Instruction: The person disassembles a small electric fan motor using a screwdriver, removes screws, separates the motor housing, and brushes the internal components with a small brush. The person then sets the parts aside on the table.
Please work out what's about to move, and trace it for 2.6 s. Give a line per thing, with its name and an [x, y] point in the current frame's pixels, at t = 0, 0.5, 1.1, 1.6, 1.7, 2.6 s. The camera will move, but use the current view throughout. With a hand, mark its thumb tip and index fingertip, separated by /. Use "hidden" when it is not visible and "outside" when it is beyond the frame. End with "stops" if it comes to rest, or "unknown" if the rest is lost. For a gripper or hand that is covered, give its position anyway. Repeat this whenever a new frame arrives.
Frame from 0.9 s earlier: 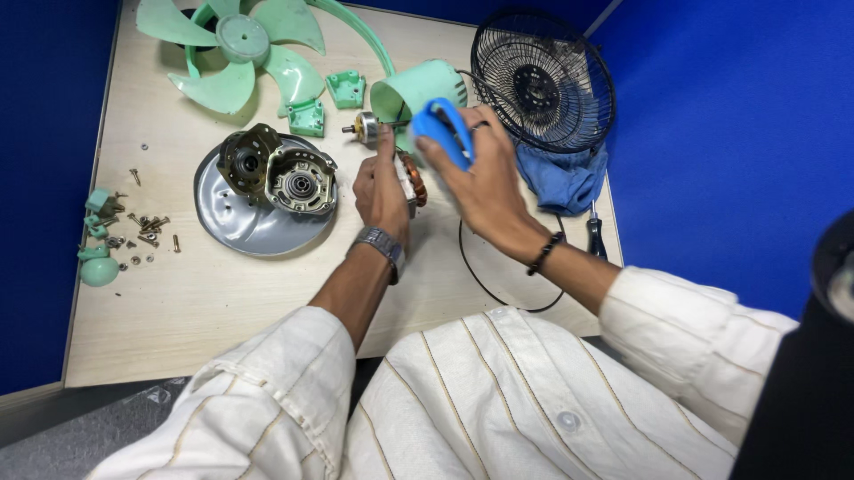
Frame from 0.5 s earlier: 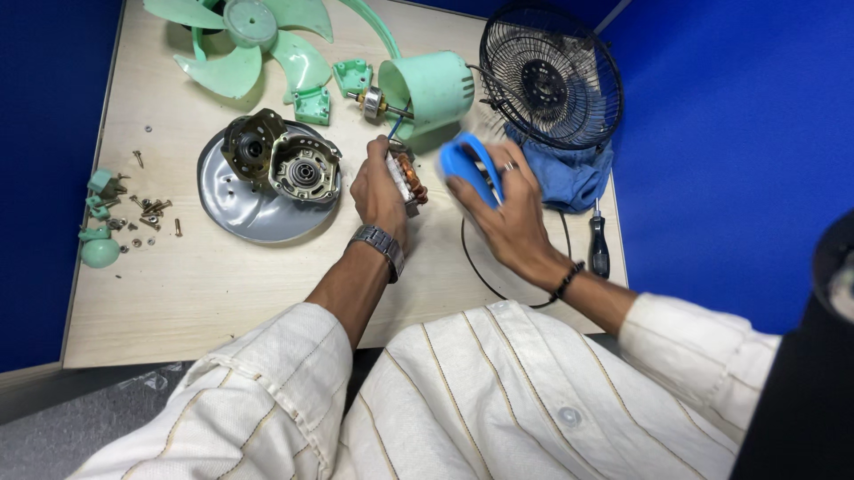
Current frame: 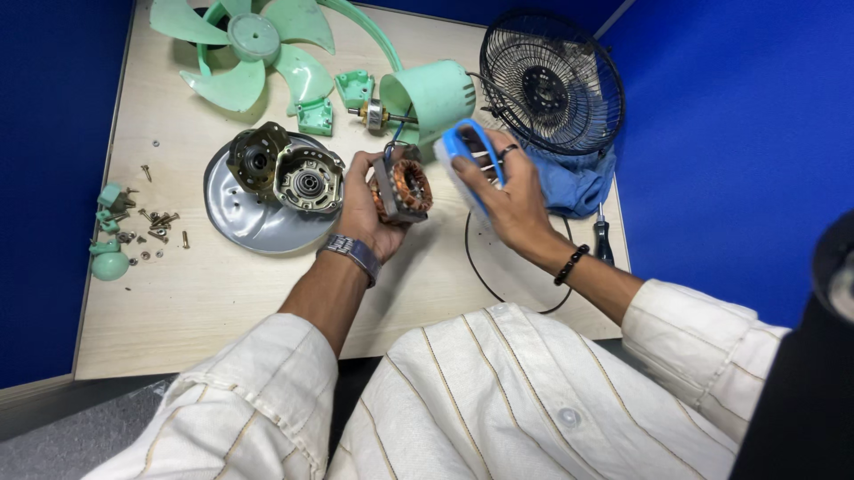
blue cleaning brush: [471, 157] [456, 159] [430, 191] [466, 166] [430, 185] [452, 173]
motor stator with copper windings: [403, 188] [413, 208] [400, 211] [391, 202] [391, 204] [416, 212]
left hand: [372, 151]/[404, 150] [385, 160]/[415, 176] [371, 156]/[405, 175] [329, 167]/[398, 169] [334, 159]/[404, 168] [378, 152]/[420, 172]
right hand: [458, 171]/[466, 145] [437, 160]/[453, 133] [432, 200]/[440, 167] [439, 175]/[456, 148] [419, 210]/[429, 169] [433, 186]/[452, 153]

